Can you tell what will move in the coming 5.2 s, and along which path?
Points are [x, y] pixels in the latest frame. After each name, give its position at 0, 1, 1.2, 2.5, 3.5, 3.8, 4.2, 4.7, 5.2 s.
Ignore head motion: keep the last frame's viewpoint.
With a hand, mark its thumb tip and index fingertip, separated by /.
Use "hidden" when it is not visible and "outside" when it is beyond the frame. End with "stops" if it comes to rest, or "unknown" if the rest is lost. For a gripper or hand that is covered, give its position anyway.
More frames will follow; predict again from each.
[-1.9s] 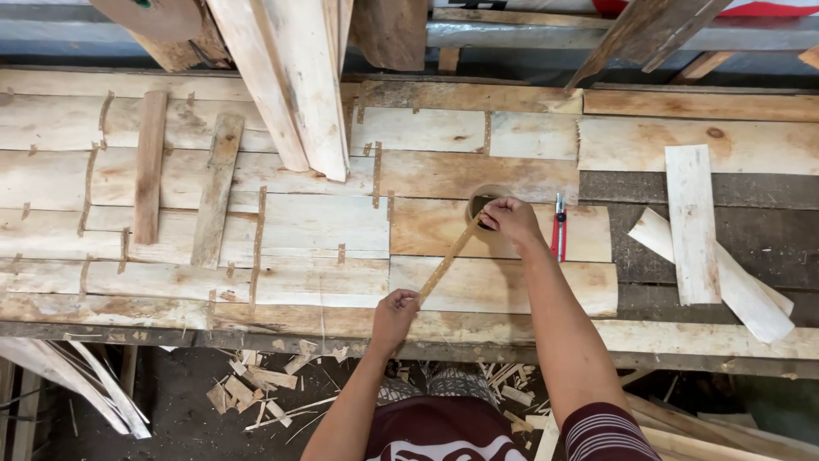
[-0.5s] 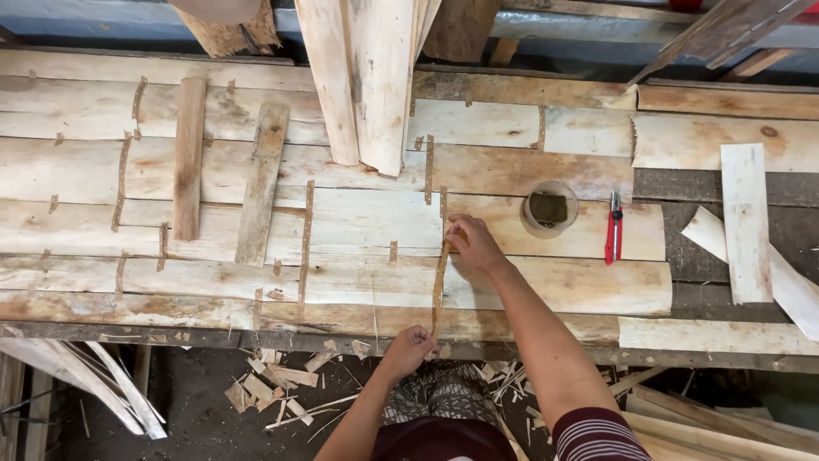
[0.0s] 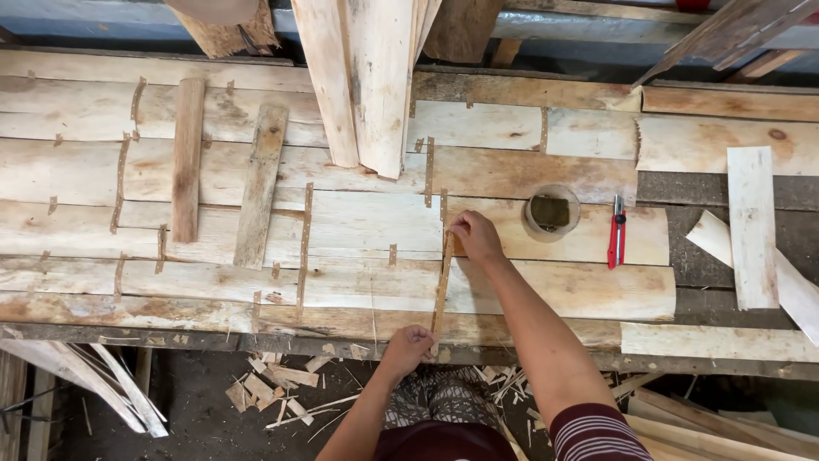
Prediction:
left hand: [433, 338]/[433, 342] [435, 332]/[435, 337] [439, 329]/[439, 333] [440, 332]/[439, 336] [436, 259]/[436, 229] stops
right hand: [449, 227]/[455, 227] [445, 223]/[453, 225] [442, 221]/[451, 222] [439, 224]/[451, 216] [443, 219]/[451, 209] [450, 209]/[452, 205] [443, 211]/[455, 212] stops

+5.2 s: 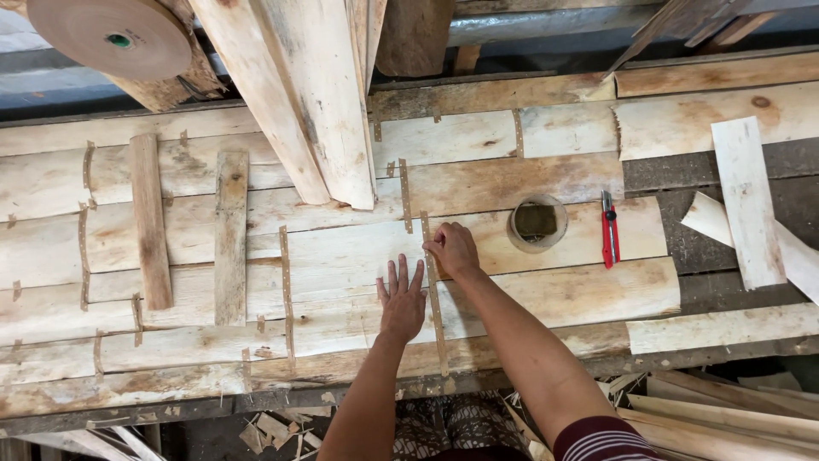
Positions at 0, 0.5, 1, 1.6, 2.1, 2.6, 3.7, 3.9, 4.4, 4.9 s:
red utility knife: [609, 230] [609, 230] [609, 230] [609, 230] [609, 230] [609, 230] [564, 255] [480, 282] [448, 298] [446, 296]
left hand: [424, 291]/[421, 260] [421, 292]/[420, 260] [420, 291]/[417, 259] [416, 279]/[418, 266] [417, 278]/[417, 266] [446, 279]/[445, 262] [443, 295]/[440, 278] [413, 305]/[408, 276] [417, 308]/[412, 276] [415, 307]/[418, 273]
right hand: [425, 245]/[441, 244] [430, 242]/[447, 249] [420, 246]/[443, 252] [419, 253]/[443, 250] [425, 251]/[444, 251] [500, 265]/[499, 262] [557, 261]/[561, 253] [488, 291]/[487, 271] [457, 309]/[445, 287] [452, 306]/[443, 284]

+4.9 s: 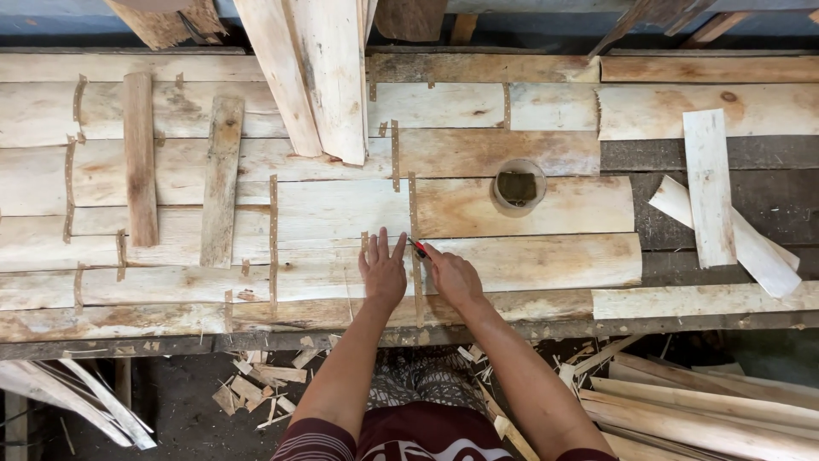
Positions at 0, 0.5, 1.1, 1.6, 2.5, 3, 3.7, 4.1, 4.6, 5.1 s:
red utility knife: [429, 255] [432, 253] [470, 221] stops
right hand: [434, 265]/[427, 244] [434, 259]/[429, 241] [472, 230]/[476, 220] [434, 213]/[434, 206] [409, 211]/[429, 214] [409, 217]/[429, 212] [413, 228]/[431, 214] stops

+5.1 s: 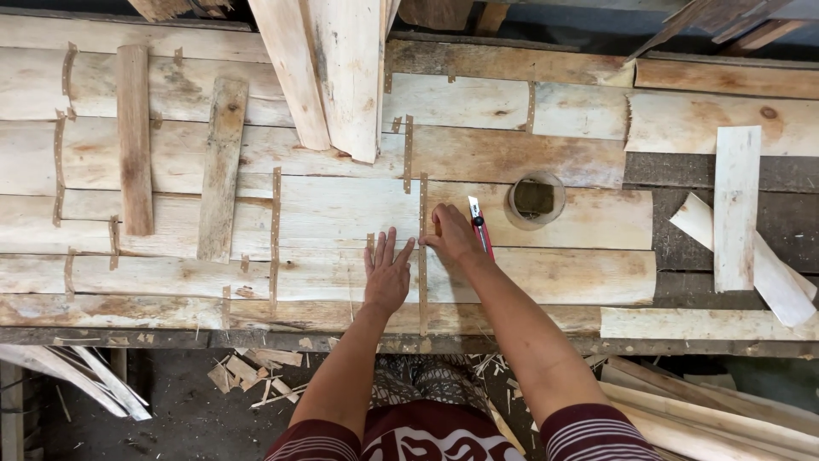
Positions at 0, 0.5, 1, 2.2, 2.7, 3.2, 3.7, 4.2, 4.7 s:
left hand: [405, 265]/[412, 237] [405, 266]/[412, 238] [404, 266]/[411, 238] [403, 264]/[412, 236] [420, 262]/[409, 237] [423, 263]/[409, 237] [427, 275]/[410, 236] [429, 288]/[409, 237] [428, 292]/[410, 235]
right hand: [418, 242]/[436, 223] [429, 258]/[434, 258] [430, 256]/[438, 256] [414, 248]/[438, 259] stops

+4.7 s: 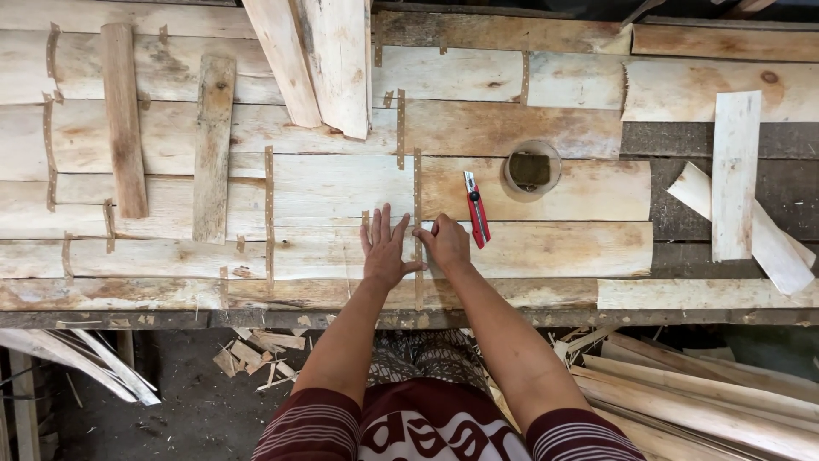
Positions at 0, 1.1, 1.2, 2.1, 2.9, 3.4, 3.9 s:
right hand: [411, 232]/[436, 236] [416, 232]/[438, 232] [420, 228]/[439, 230] [411, 233]/[435, 234] [415, 227]/[436, 226] [413, 208]/[438, 225] [415, 242]/[443, 252]

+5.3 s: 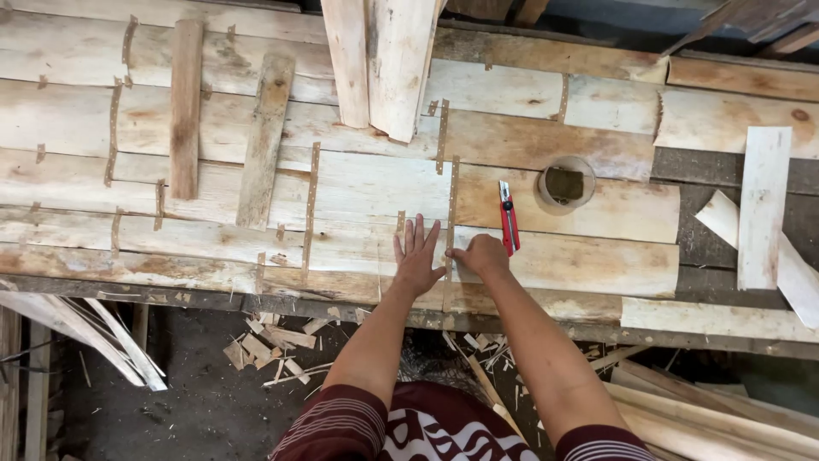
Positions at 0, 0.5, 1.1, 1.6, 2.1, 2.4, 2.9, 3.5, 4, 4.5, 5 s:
left hand: [445, 273]/[437, 221] [446, 280]/[441, 221] [450, 284]/[443, 220] [451, 286]/[444, 219] [451, 285]/[444, 221] [448, 285]/[445, 221] [449, 286]/[446, 221] [446, 285]/[442, 223] [396, 258]/[370, 250] [392, 258]/[375, 270] [398, 274]/[374, 252]
right hand: [443, 256]/[472, 262] [445, 257]/[473, 260] [450, 272]/[475, 251] [448, 275]/[475, 253] [454, 280]/[475, 254] [444, 256]/[474, 255] [446, 235]/[477, 251] [448, 228]/[478, 251] [452, 233]/[474, 252] [450, 240]/[470, 255] [450, 241]/[470, 254]

